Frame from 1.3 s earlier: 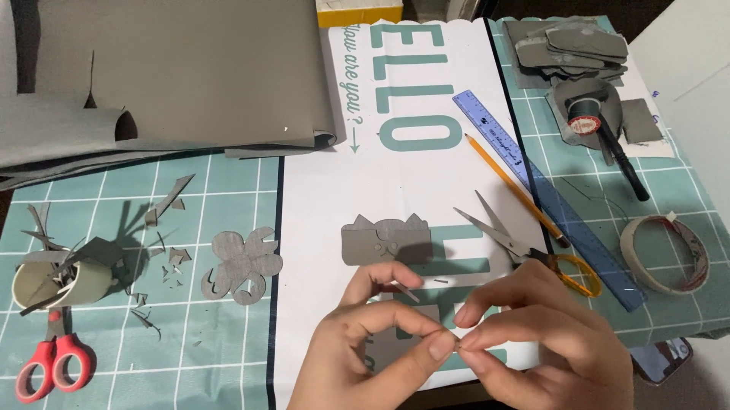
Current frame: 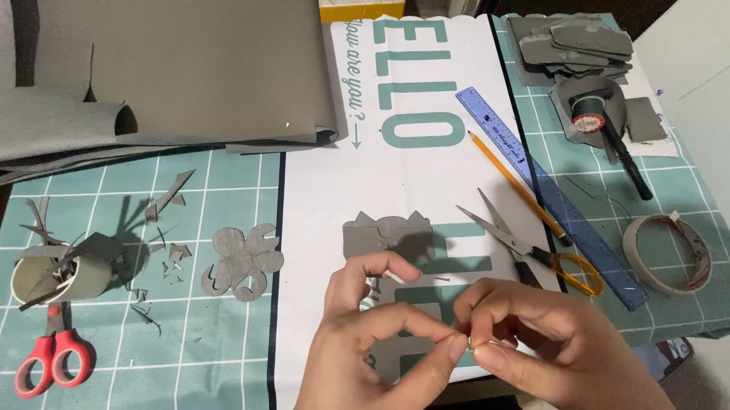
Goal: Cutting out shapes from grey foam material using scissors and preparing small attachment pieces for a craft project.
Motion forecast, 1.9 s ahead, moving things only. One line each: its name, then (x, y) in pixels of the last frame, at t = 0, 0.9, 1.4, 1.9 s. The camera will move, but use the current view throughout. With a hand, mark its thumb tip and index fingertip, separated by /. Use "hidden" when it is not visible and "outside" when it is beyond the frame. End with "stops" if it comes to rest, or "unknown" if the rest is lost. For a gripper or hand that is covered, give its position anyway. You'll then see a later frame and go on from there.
right hand: (474, 343)/(484, 355) (476, 337)/(481, 335) (478, 336)/(485, 325) (479, 347)/(482, 328)

